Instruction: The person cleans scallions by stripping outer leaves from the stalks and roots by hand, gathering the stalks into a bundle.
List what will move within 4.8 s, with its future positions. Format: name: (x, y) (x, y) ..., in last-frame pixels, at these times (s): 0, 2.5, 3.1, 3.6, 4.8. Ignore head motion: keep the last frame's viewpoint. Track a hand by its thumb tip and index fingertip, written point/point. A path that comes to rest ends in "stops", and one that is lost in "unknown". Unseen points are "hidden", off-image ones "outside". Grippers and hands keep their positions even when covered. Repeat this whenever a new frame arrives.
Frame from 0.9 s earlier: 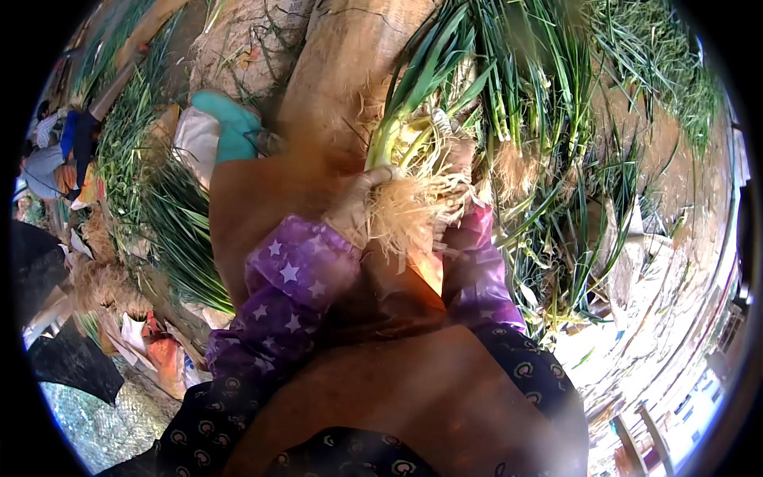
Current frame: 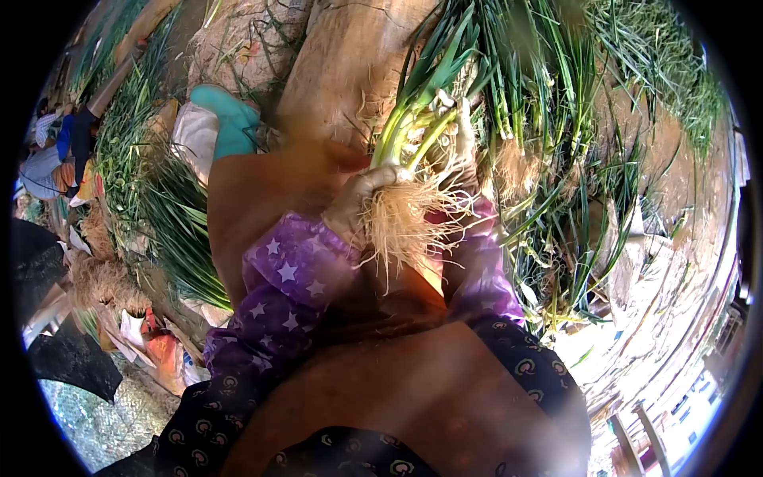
bundle of scallions: (411, 137) (367, 130) (379, 107) (374, 112) (394, 133)
left hand: (396, 174)/(407, 174) (383, 183)/(403, 160) (415, 186)/(424, 186) (398, 154)/(405, 149) (413, 170)/(416, 163)
right hand: (463, 109)/(441, 99) (461, 139)/(440, 132) (401, 127)/(399, 98) (480, 309)/(486, 305) (459, 144)/(451, 141)

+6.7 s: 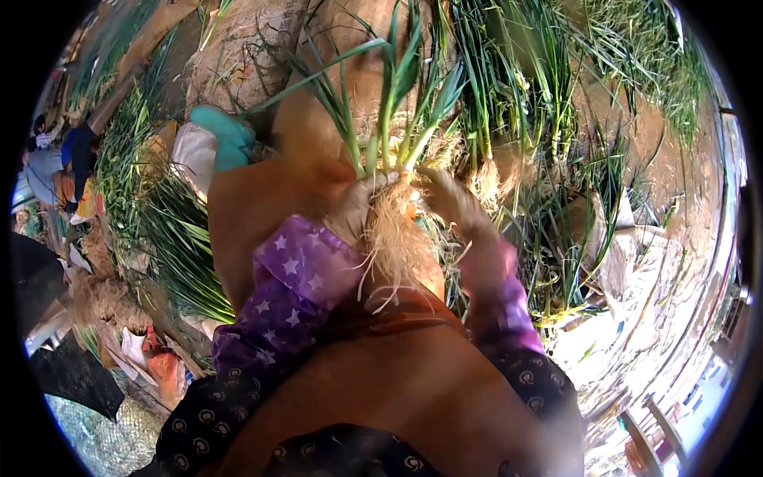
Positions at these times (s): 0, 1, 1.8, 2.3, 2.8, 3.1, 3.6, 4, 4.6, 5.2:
bundle of scallions: (384, 149) (402, 156) (392, 149) (402, 158) (370, 143) (371, 141) (390, 153) (383, 150) stops
left hand: (388, 175)/(403, 173) (413, 217)/(416, 210) (411, 207)/(411, 211) (404, 207)/(414, 207) (394, 186)/(401, 180) (396, 179)/(407, 174) (407, 197)/(409, 196) (397, 187)/(401, 183) (396, 188)/(394, 185) (401, 186)/(405, 189)
right hand: (430, 197)/(428, 177) (418, 133)/(399, 137) (474, 18)/(479, 24) (485, 240)/(479, 229) (442, 133)/(448, 123) (481, 137)/(479, 144) (431, 130)/(417, 144) (437, 163)/(430, 170) (468, 159)/(455, 162) (437, 130)/(431, 129)

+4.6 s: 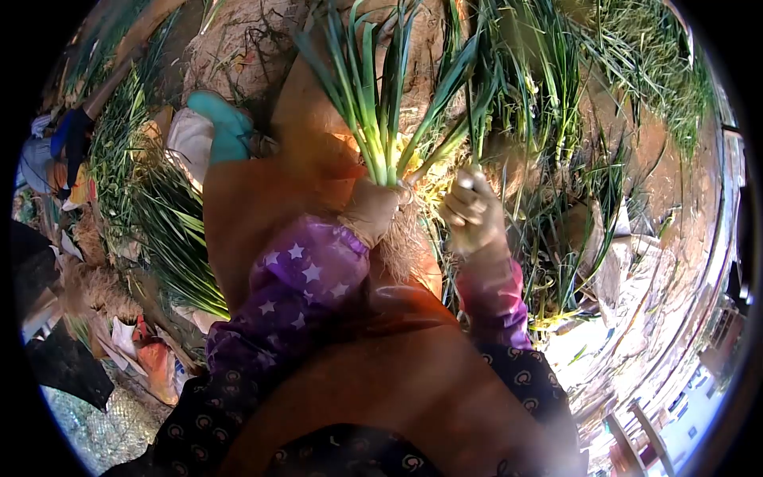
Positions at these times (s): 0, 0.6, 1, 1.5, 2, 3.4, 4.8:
left hand: (403, 188)/(401, 185) (410, 187)/(413, 191) (404, 185)/(407, 184) (406, 187)/(405, 190) (399, 184)/(403, 186) (398, 188)/(403, 191) (422, 185)/(427, 181)
right hand: (481, 165)/(468, 167) (449, 131)/(441, 130) (433, 158)/(425, 166) (456, 293)/(461, 280) (421, 182)/(417, 175) (427, 163)/(416, 168) (458, 164)/(466, 170)

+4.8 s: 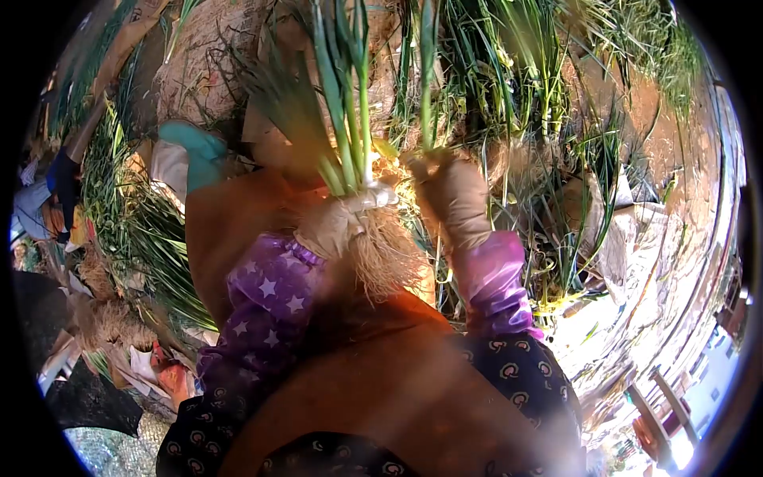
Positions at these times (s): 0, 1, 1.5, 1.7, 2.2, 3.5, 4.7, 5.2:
bundle of scallions: (343, 155) (344, 157) (341, 132) (329, 135) (328, 147) (349, 151) stops
single scallion stalk: (427, 101) (409, 118) hidden hidden hidden hidden hidden hidden
left hand: (378, 194)/(387, 186) (366, 207)/(382, 201) (364, 181)/(375, 167) (352, 181)/(372, 165) (355, 188)/(375, 174) (361, 193)/(374, 181) (358, 192)/(358, 179) (362, 187)/(363, 181)
right hand: (421, 161)/(433, 165) (407, 158)/(397, 167) (479, 129)/(497, 119) (507, 99)/(501, 95) (557, 187)/(561, 187) (385, 164)/(377, 168) (438, 154)/(431, 157) (437, 131)/(428, 138)

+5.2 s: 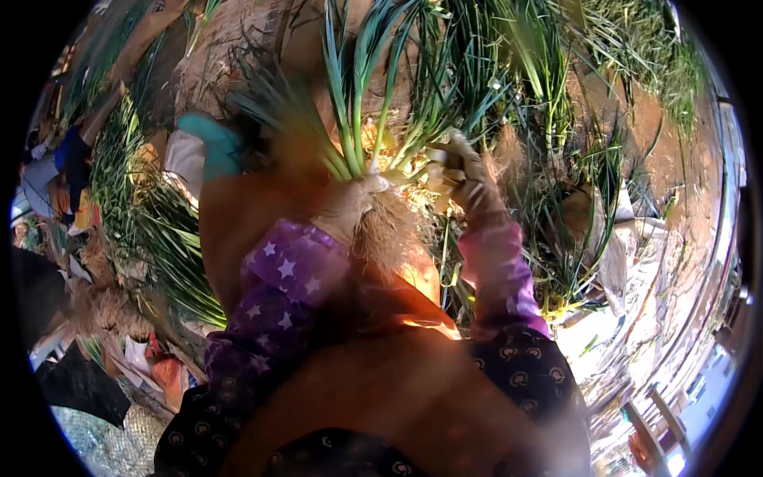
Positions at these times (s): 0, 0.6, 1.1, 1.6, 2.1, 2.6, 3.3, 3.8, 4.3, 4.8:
bundle of scallions: (366, 149) (358, 149) (368, 154) (380, 159) (370, 147) (366, 160) (372, 153) (390, 138) (396, 151) (383, 154)
left hand: (381, 182)/(381, 178) (376, 181)/(374, 165) (385, 182)/(382, 176) (376, 193)/(383, 186) (376, 182)/(382, 179) (386, 198)/(393, 191) (393, 199)/(394, 189) (393, 180)/(414, 168) (407, 197)/(416, 197) (402, 198)/(402, 201)
right hand: (452, 134)/(444, 141) (466, 146)/(452, 143) (478, 199)/(463, 192) (456, 183)/(444, 185) (445, 156)/(444, 156) (400, 148)/(399, 143) (436, 166)/(429, 160) (471, 116)/(475, 117) (438, 161)/(425, 159) (464, 155)/(453, 155)

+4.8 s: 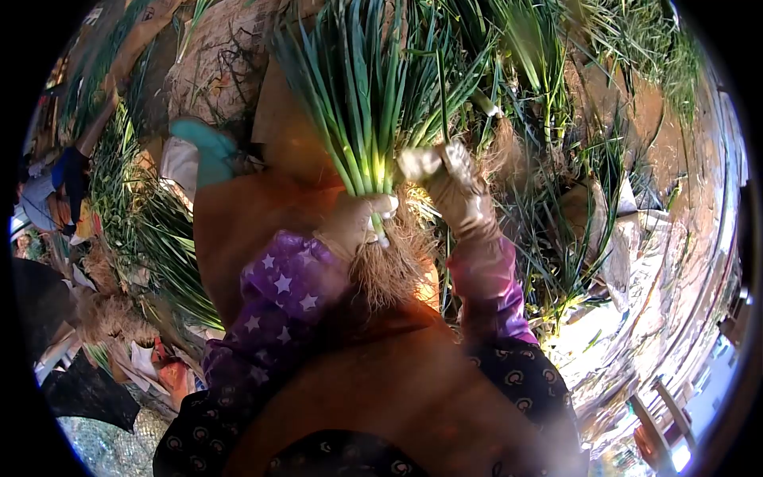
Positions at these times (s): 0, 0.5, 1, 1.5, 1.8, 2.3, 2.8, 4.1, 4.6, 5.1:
long scallion stalk: hidden hidden hidden hidden hidden hidden (353, 130) (443, 175) hidden hidden
left hand: (391, 202)/(392, 205) (389, 222)/(398, 213) (380, 198)/(388, 201) (385, 194)/(397, 194) (379, 199)/(394, 198) (372, 198)/(390, 197) (363, 189)/(384, 193) (356, 188)/(384, 177) (380, 203)/(404, 194) (358, 180)/(374, 187)
right hand: (453, 156)/(442, 156) (425, 155)/(420, 156) (436, 163)/(437, 170) (405, 158)/(404, 160) (435, 155)/(434, 150) (408, 174)/(415, 163) (549, 196)/(545, 193) (500, 219)/(488, 229) (456, 115)/(429, 107) (508, 219)/(517, 208)

